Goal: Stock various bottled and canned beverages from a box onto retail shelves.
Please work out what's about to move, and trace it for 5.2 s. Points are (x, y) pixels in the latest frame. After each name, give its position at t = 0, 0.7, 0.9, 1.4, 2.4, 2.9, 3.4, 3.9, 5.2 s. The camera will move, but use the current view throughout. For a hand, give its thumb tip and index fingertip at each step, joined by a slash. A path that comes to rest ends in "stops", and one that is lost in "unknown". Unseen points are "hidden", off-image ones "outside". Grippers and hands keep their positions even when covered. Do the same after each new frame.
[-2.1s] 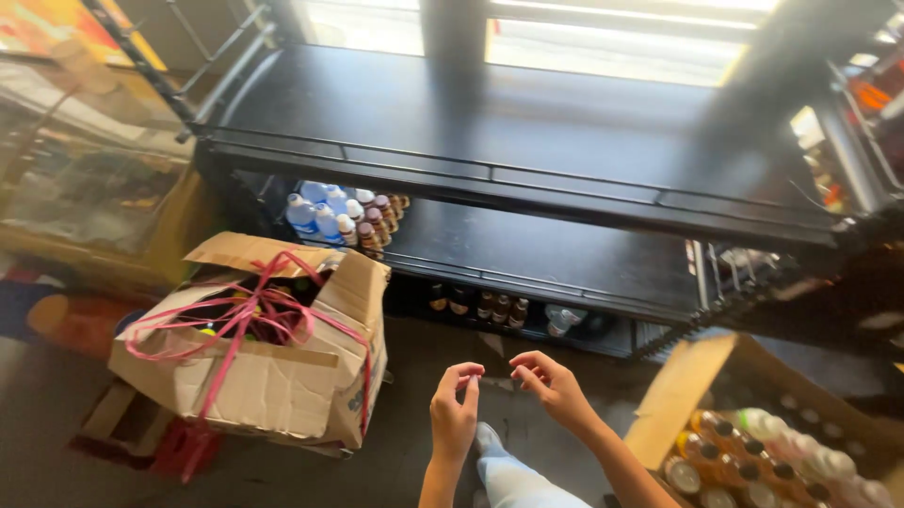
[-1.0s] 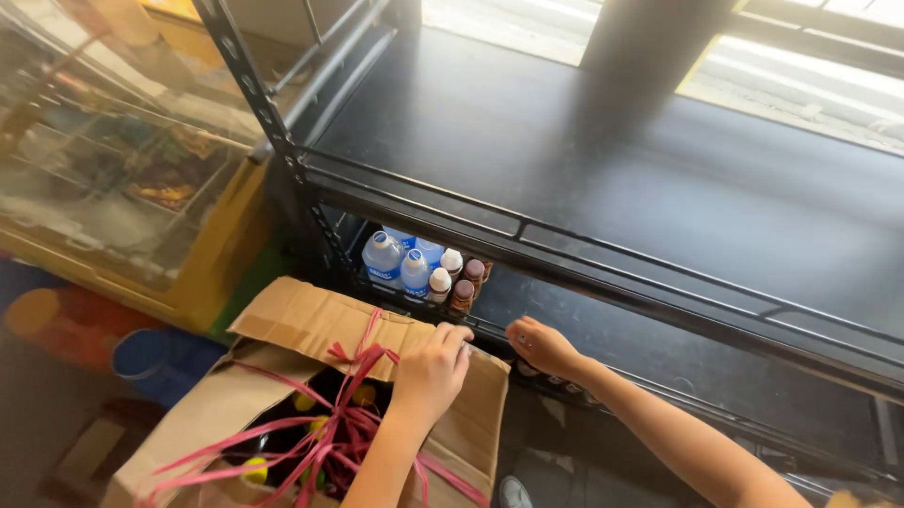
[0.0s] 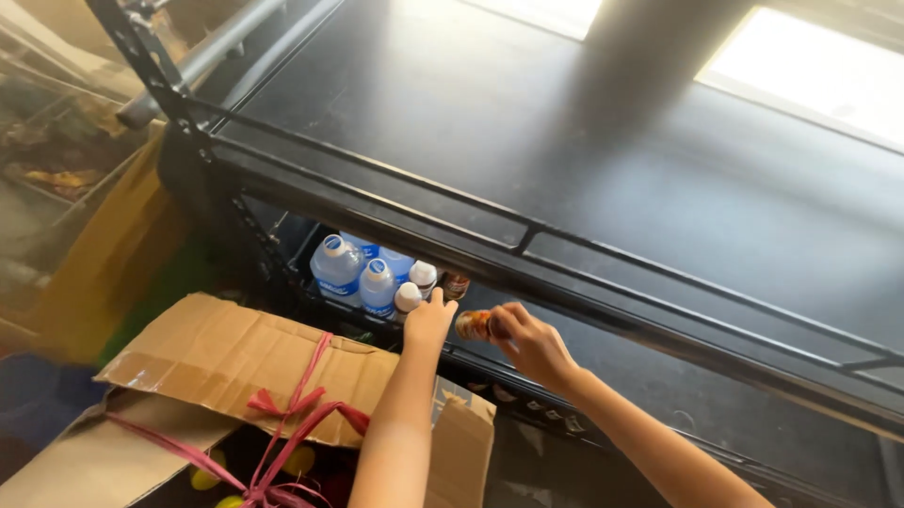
small brown-capped coffee bottle: hidden (525, 453) outside outside outside stops
small brown-capped coffee bottle: (480, 326) outside outside outside outside stops
small brown-capped coffee bottle: (456, 285) (456, 285) (456, 285) (456, 285) (456, 285) (456, 285) (462, 297) (469, 336) (464, 349)
left hand: (446, 315)/(451, 309) (534, 466)/(544, 424) outside outside outside (412, 427)/(417, 411) (437, 379)/(433, 367) (438, 376)/(428, 353) (426, 377)/(423, 368)
right hand: (498, 342)/(494, 316) outside outside outside outside (508, 421)/(500, 412) (463, 304)/(464, 271) (457, 349)/(458, 325) (507, 264)/(514, 252)

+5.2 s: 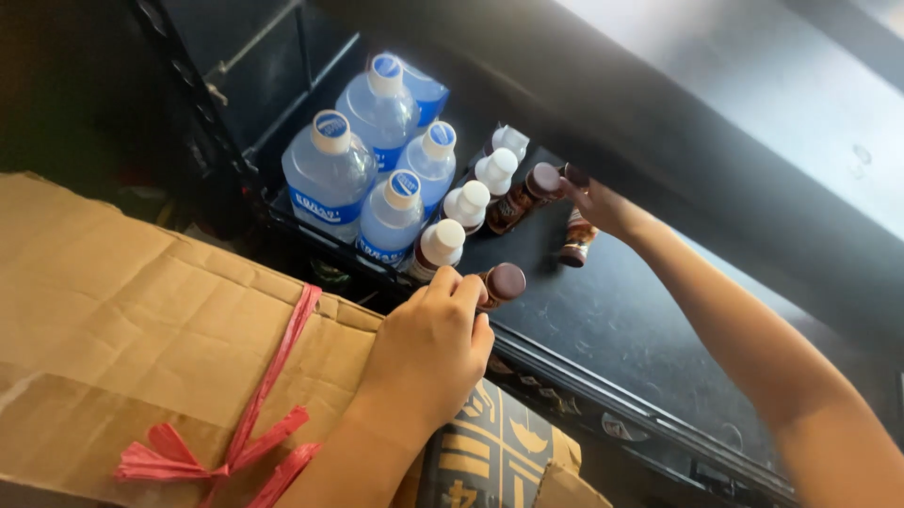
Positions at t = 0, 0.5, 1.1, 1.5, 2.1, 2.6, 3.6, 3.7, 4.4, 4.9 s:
small brown-capped coffee bottle: (523, 198) (523, 198) (523, 198) (523, 198) (659, 254) (830, 499) outside outside outside outside
small brown-capped coffee bottle: (572, 179) (547, 324) stops
small brown-capped coffee bottle: (578, 237) (578, 237) (611, 303) (624, 333) (624, 333) (624, 333) outside outside outside outside
left hand: (482, 317)/(477, 302) (490, 305)/(482, 293) (501, 301)/(493, 291) (505, 300)/(494, 293) (514, 302)/(510, 293) (541, 343)/(545, 326) outside outside outside outside
right hand: (560, 189)/(572, 176) (592, 283)/(595, 255) (619, 321)/(620, 283) (602, 326)/(594, 249) (637, 256)/(638, 239) outside/(807, 475) outside outside outside outside

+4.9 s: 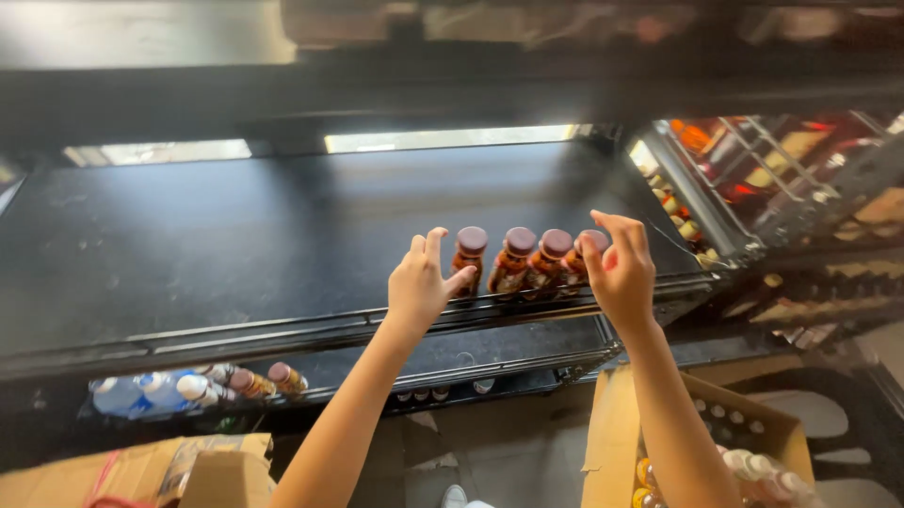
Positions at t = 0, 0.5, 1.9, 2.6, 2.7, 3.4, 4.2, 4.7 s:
small brown-capped coffee bottle: (251, 382) (251, 382) hidden (391, 451) (427, 461) outside (678, 429) (639, 430)
small brown-capped coffee bottle: (288, 377) (288, 377) (329, 418) (510, 490) (539, 503) outside (649, 459) (633, 458)
left hand: (470, 270)/(442, 237) (328, 405)/(319, 397) (278, 380)/(280, 376) (386, 455)/(389, 429) (421, 474)/(423, 447) outside/(644, 501) (676, 446)/(674, 420) (631, 443)/(648, 433)
right hand: (584, 238)/(592, 216) (338, 393)/(330, 386) (347, 431)/(354, 406) (513, 484)/(530, 465) (541, 497)/(557, 479) outside (646, 465)/(655, 450) (628, 469)/(647, 456)

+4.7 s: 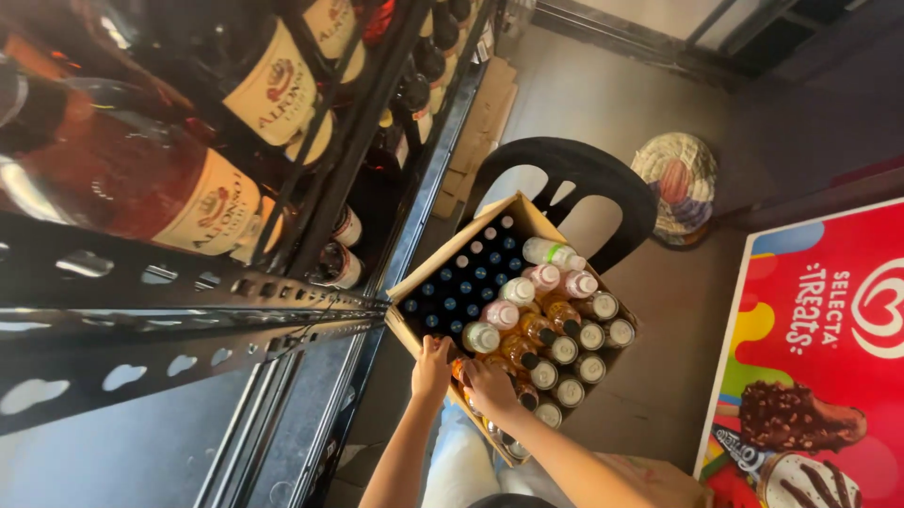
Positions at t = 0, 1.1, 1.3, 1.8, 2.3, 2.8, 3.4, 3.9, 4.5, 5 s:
small brown-capped coffee bottle: outside outside outside outside outside outside (429, 480) (467, 314) (460, 305) (464, 312)
small brown-capped coffee bottle: (444, 349) (456, 335) stops
small brown-capped coffee bottle: outside outside outside outside outside outside (578, 369) (540, 291) (479, 289) (478, 296)
small brown-capped coffee bottle: (462, 371) (476, 353) stops
left hand: (450, 363)/(450, 341) (464, 371)/(448, 351) (423, 428)/(411, 413) outside outside outside (448, 470)/(408, 449) (479, 313)/(460, 298) (486, 326)/(470, 304) (480, 323)/(466, 303)
right hand: (466, 388)/(465, 362) (505, 385)/(497, 380) (479, 390)/(468, 387) outside outside outside (607, 365)/(611, 339) (549, 297)/(555, 275) (489, 306)/(479, 283) (489, 310)/(473, 287)

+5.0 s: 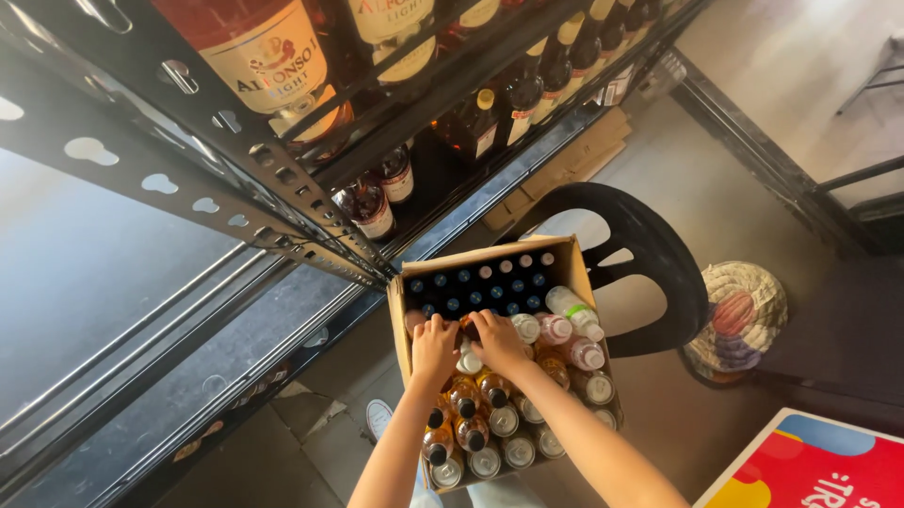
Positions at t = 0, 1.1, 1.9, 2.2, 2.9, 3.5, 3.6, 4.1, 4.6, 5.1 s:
small brown-capped coffee bottle: outside outside outside outside outside outside outside outside (480, 499) (583, 366)
small brown-capped coffee bottle: (415, 323) (422, 334) (423, 354) (425, 350) hidden hidden hidden (417, 362) stops
small brown-capped coffee bottle: outside outside outside outside outside outside outside outside outside (478, 327)
left hand: (457, 351)/(456, 326) (421, 310)/(415, 287) (416, 379)/(423, 341) (411, 377)/(418, 336) (297, 453)/(292, 431) outside outside outside outside (497, 342)/(480, 312)
right hand: (473, 345)/(470, 315) (491, 354)/(498, 327) (491, 367)/(494, 344) (497, 376)/(497, 355) (345, 410)/(341, 392) outside outside outside (474, 501)/(498, 464) (591, 377)/(611, 354)

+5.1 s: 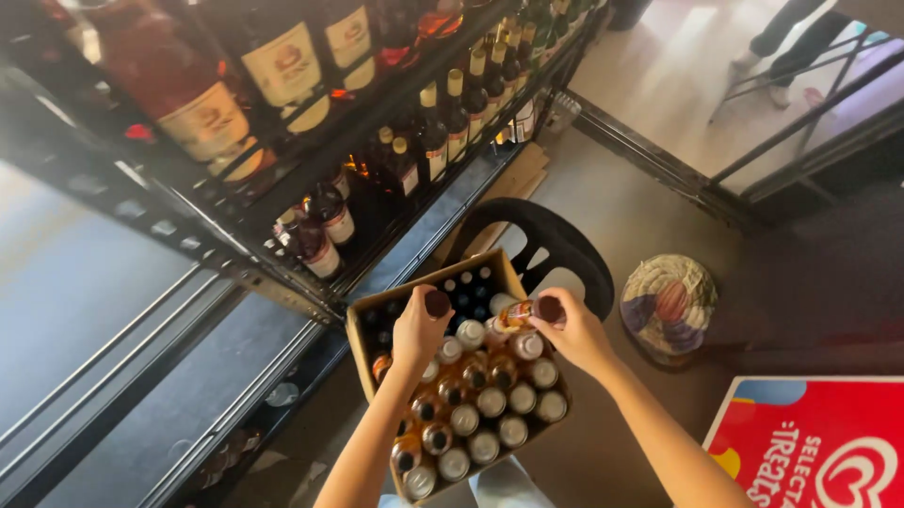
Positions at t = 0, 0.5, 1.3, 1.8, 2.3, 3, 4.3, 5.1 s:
small brown-capped coffee bottle: (527, 313) (479, 299) stops
small brown-capped coffee bottle: (436, 305) (440, 309) (445, 314) stops
left hand: (453, 312)/(433, 290) (457, 315)/(458, 301) (463, 324)/(460, 308) (468, 331)/(458, 312) (469, 331)/(455, 311) (472, 330)/(456, 310) (481, 327)/(466, 304) (467, 322)/(456, 297)
right hand: (532, 318)/(543, 295) (482, 311)/(482, 291) (476, 317)/(469, 298) (473, 326)/(471, 305) (471, 328)/(467, 306) (478, 313)/(470, 293) stops

